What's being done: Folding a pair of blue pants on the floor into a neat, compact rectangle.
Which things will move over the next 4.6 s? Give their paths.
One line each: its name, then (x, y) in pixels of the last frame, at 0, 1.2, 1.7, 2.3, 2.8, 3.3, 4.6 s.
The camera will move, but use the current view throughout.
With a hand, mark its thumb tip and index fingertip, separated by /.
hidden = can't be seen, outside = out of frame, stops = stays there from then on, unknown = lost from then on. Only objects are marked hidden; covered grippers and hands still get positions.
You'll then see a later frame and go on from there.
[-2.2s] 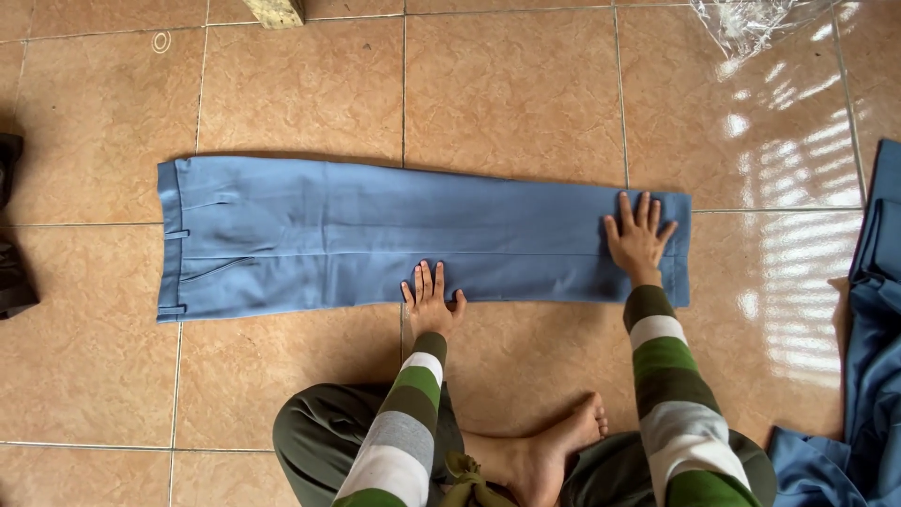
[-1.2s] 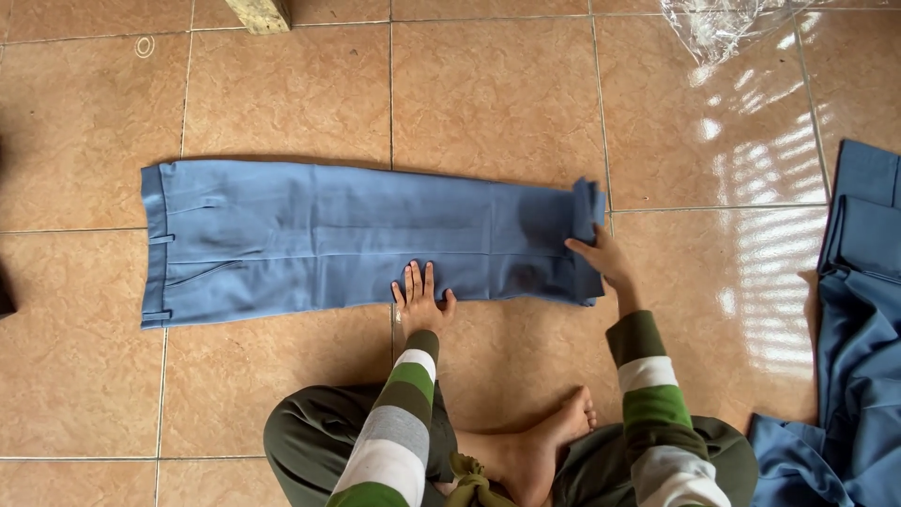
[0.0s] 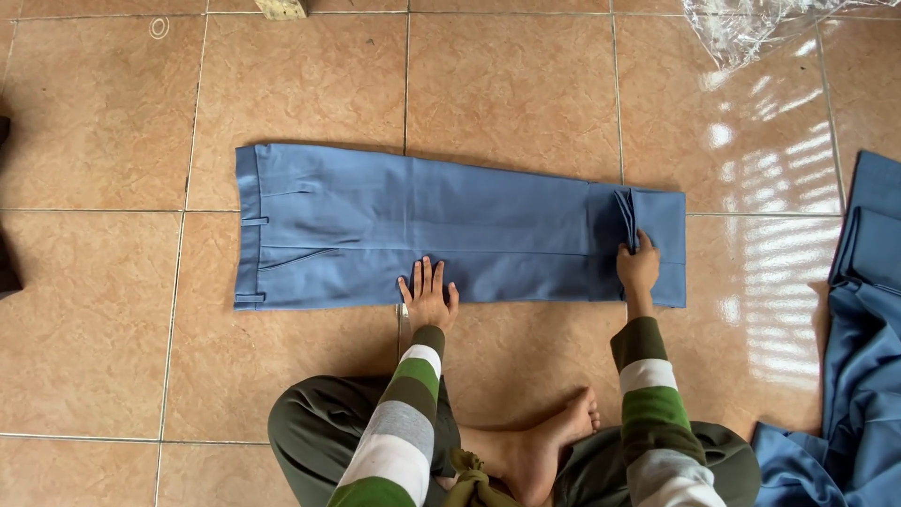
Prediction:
light blue pants: (450, 232) (410, 228) (415, 229) (412, 227) (414, 228) (416, 229) (481, 253)
left hand: (452, 283)/(441, 261) (451, 278)/(434, 254) (449, 280)/(432, 254) (448, 280)/(431, 254) (448, 281)/(430, 256) (449, 282)/(431, 256) (487, 299)/(482, 272)
right hand: (622, 245)/(639, 230) (420, 240)/(425, 226) (515, 249)/(522, 220) (449, 254)/(449, 224) (561, 211)/(577, 190) (571, 252)/(592, 250) (565, 288)/(583, 264)

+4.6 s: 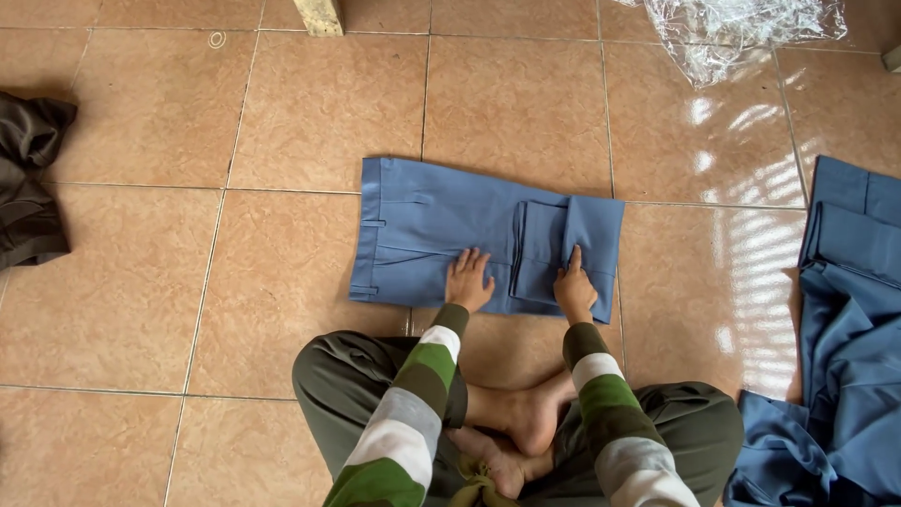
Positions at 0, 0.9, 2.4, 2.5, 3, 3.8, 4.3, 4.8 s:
light blue pants: (486, 237) (511, 246) (486, 237) (491, 238) (494, 242) (493, 237) (490, 237) (541, 237)
left hand: (491, 280)/(487, 255) (429, 252)/(423, 246) (443, 254)/(432, 224) (446, 252)/(436, 224) (485, 283)/(464, 250) (471, 272)/(452, 243) (470, 270)/(451, 241) (519, 267)/(504, 240)
right hand: (563, 269)/(579, 248) (562, 242)/(577, 224) (504, 260)/(523, 241) (501, 260)/(531, 245) (500, 284)/(513, 254) (486, 238)/(489, 210) (534, 244)/(568, 240) (558, 231)/(577, 224)

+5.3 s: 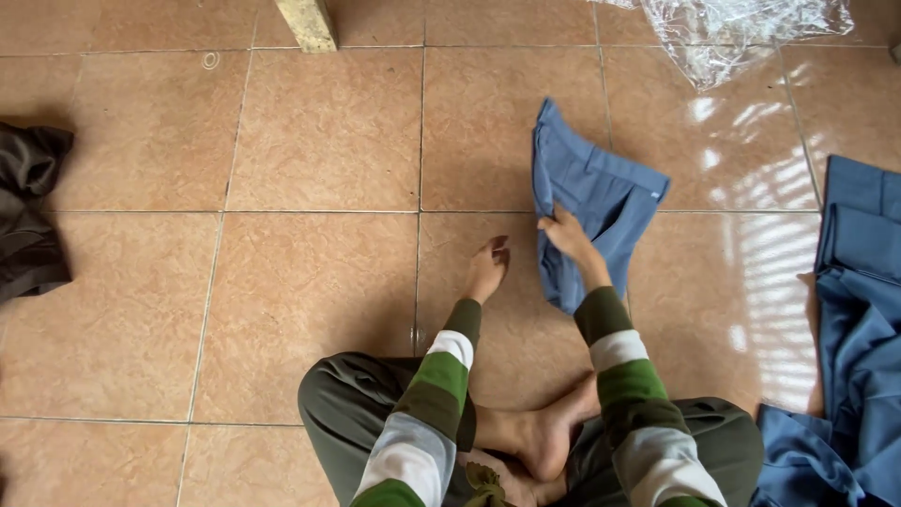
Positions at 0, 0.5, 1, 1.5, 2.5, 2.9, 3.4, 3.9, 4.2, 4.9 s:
light blue pants: (594, 201) (501, 251) (503, 254) (509, 247) (504, 244) (512, 245) (475, 237) (294, 279) (196, 382) outside
left hand: (509, 252)/(507, 237) (454, 247)/(447, 231) (486, 283)/(466, 255) (494, 239)/(476, 210) (460, 231)/(433, 232) (474, 214)/(455, 226) (421, 218)/(420, 229) (236, 292)/(251, 305) (151, 405)/(170, 409) outside
right hand: (535, 222)/(543, 203) (453, 269)/(460, 237) (515, 283)/(533, 255) (525, 241)/(543, 217) (546, 247)/(564, 252) (550, 232)/(569, 238) (515, 219)/(541, 214) (337, 242)/(365, 220) (247, 323)/(259, 299) (183, 477)/(169, 433)

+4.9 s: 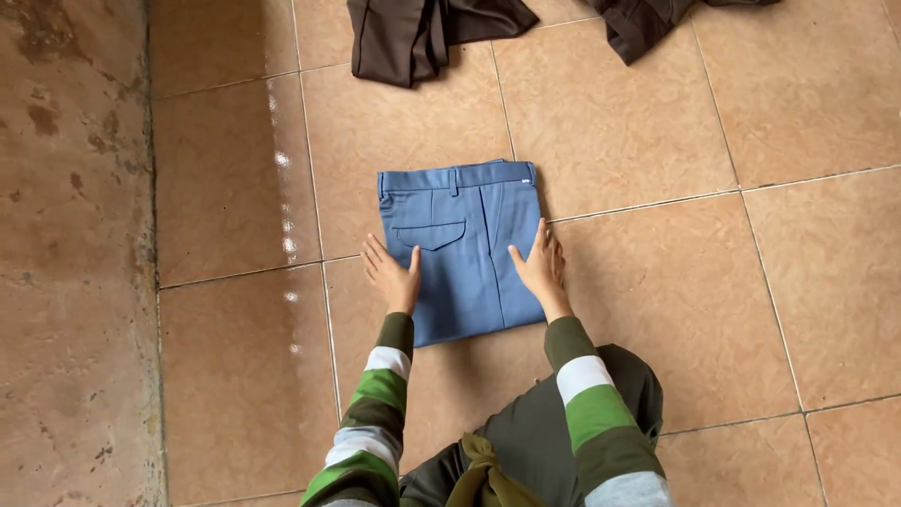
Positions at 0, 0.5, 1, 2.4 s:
light blue pants: (463, 253) (454, 251) (461, 251) (500, 272)
left hand: (419, 248)/(370, 236) (442, 274)/(413, 245) (455, 281)/(437, 247) (801, 447)/(830, 407)
right hand: (512, 245)/(544, 219) (472, 280)/(486, 247) (469, 265)/(484, 233) (796, 459)/(848, 472)

